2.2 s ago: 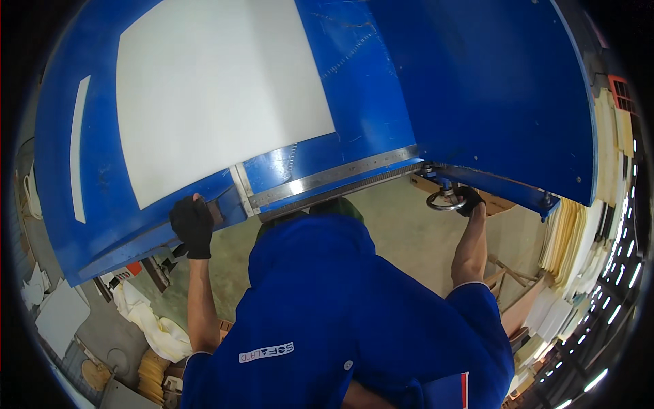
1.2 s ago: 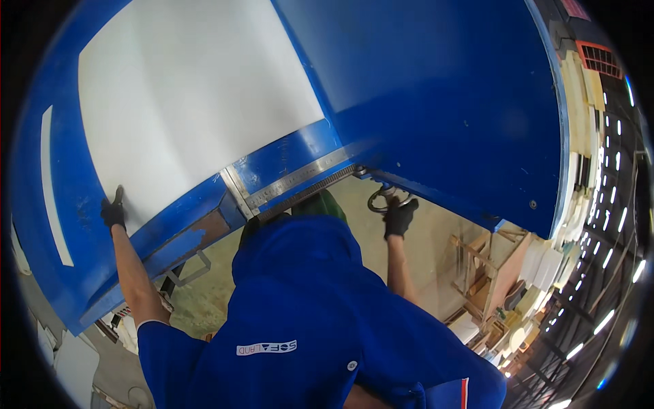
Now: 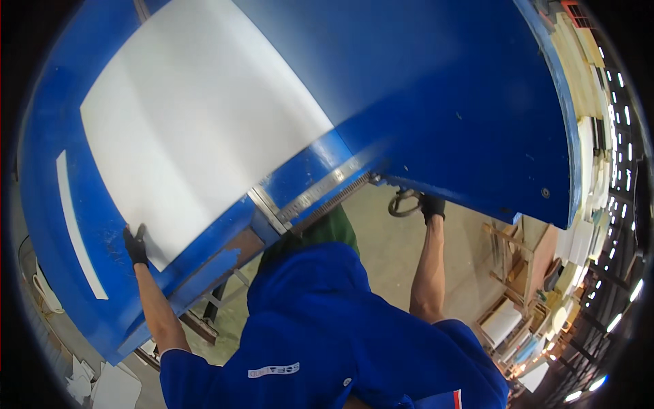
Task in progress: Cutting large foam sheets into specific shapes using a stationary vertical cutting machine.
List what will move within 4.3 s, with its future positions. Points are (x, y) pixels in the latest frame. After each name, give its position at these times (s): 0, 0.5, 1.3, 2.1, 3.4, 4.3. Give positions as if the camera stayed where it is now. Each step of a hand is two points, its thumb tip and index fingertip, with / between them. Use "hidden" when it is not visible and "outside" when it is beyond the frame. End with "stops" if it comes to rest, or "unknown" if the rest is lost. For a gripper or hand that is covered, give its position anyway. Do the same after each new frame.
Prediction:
blue guide fence panel: (439, 87) (398, 65) (435, 109) (434, 120) (366, 35) (347, 15)
left hand: (139, 227)/(128, 225) (134, 231)/(121, 233) (128, 219)/(126, 223) (131, 220)/(122, 212) stops
right hand: (421, 184)/(424, 181) (415, 202)/(416, 200) (313, 247)/(310, 250) (420, 200)/(424, 207) (409, 196)/(420, 197) (411, 183)/(415, 189)

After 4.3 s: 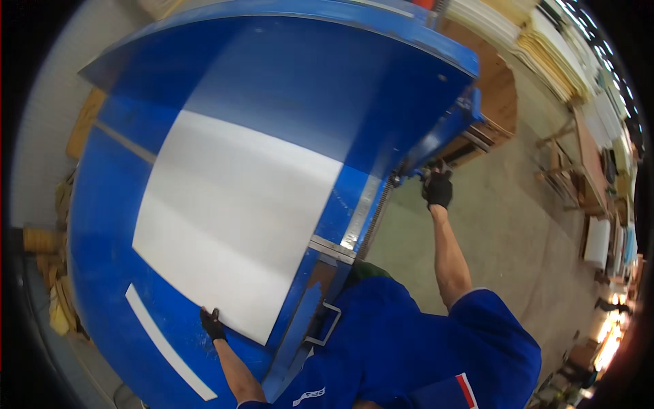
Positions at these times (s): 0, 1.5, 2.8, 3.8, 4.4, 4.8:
large white foam sheet: (233, 220) (230, 221) (231, 228) (236, 231) (229, 234) (206, 270)
blue guide fence panel: (307, 77) (263, 66) stops
blue sliding cutting table: (199, 235) (186, 249) (187, 260) (197, 277) (199, 280) (188, 287)
left hand: (217, 310)/(202, 306) (234, 321)/(233, 322) (248, 326)/(251, 328) (226, 306)/(229, 311) (211, 290)/(209, 297) (191, 308)/(191, 310)
right hand: (436, 170)/(442, 174) (341, 291)/(343, 297) (333, 289)/(339, 299) (338, 287)/(344, 297) (342, 287)/(346, 297) (343, 288)/(345, 299)

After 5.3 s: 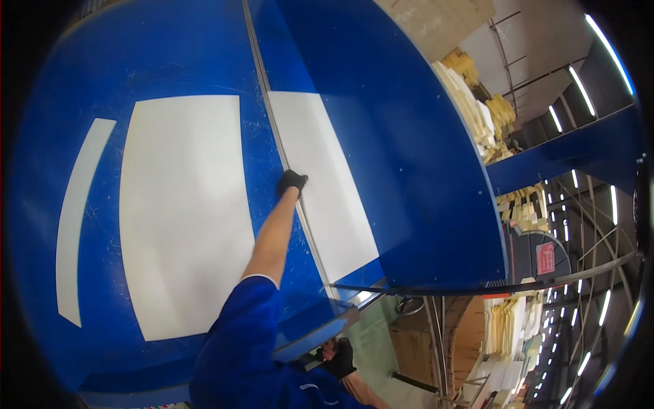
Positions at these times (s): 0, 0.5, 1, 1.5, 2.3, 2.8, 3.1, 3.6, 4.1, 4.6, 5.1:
large white foam sheet: (184, 215) (184, 215) (184, 215) (184, 215) (184, 215) (175, 225) (189, 227) (279, 187) (291, 187) stops
white foam panel: (325, 184) (199, 253) hidden hidden (76, 322) stops
blue sliding cutting table: (204, 194) (167, 200) (166, 190) (171, 189) (164, 197) (163, 175) (163, 175) (163, 175) (163, 175) (163, 175) (177, 175)
left hand: (305, 177)/(297, 181) (136, 69)/(152, 28) unknown
right hand: (340, 338)/(335, 344) (324, 333)/(321, 336) (298, 323)/(301, 309) (305, 328)/(309, 331) (322, 332)/(317, 336) (239, 273)/(258, 254) (259, 270)/(263, 273) (348, 246)/(351, 235) (356, 263)/(360, 257) (351, 305)/(352, 303) (316, 350)/(310, 348)

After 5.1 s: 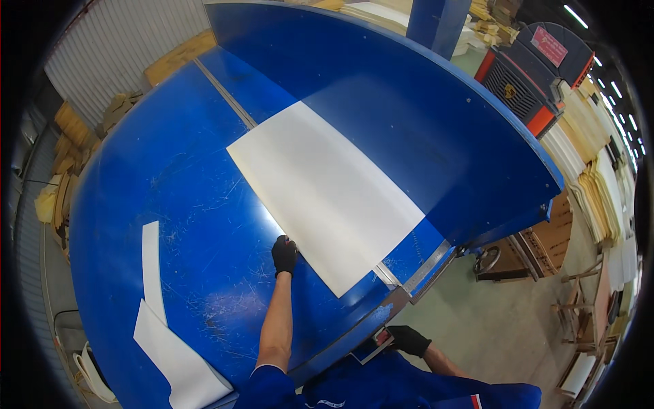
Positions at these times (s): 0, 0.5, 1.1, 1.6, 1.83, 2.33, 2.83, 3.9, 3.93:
large white foam sheet: (322, 192) (322, 192) (322, 192) (322, 192) (322, 192) (322, 192) (325, 193) (353, 171) (349, 170)
left hand: (288, 241)/(288, 241) (284, 259)/(283, 265) (263, 373)/(263, 374) (261, 371)/(259, 372) (257, 359)/(257, 362) (278, 278)/(276, 284) (296, 226)/(289, 228) (338, 187)/(333, 191) (334, 185)/(330, 189)
right hand: (388, 339)/(382, 338) (377, 336)/(373, 340) (382, 321)/(377, 327) (376, 330)/(376, 334) (372, 334)/(373, 338) (375, 334)/(376, 337) (381, 338)/(384, 341) (391, 344)/(393, 344) (388, 345)/(391, 345)

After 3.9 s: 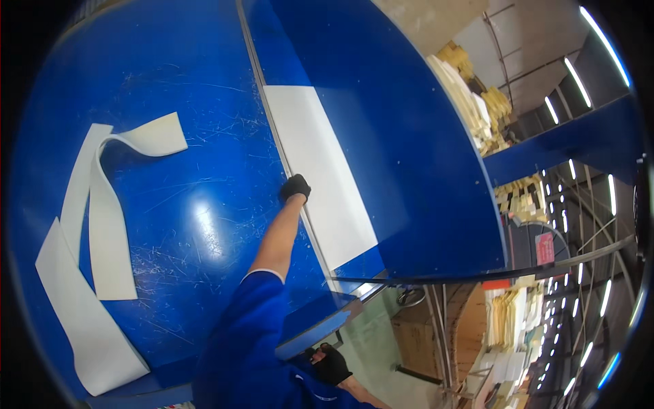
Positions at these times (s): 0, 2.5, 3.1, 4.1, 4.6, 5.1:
large white foam sheet: (319, 172) (116, 386) hidden outside outside outside
narrow white foam strip: (78, 187) (78, 187) (78, 187) (94, 301) (69, 251) hidden
wider white foam strip: (105, 202) (105, 202) (105, 202) (66, 247) (89, 350) hidden
blue sliding cutting table: (194, 186) (100, 370) hidden hidden hidden hidden
right hand: (322, 350)/(325, 350) (318, 328)/(318, 333) (197, 367)/(196, 355) (74, 341)/(66, 326) unknown

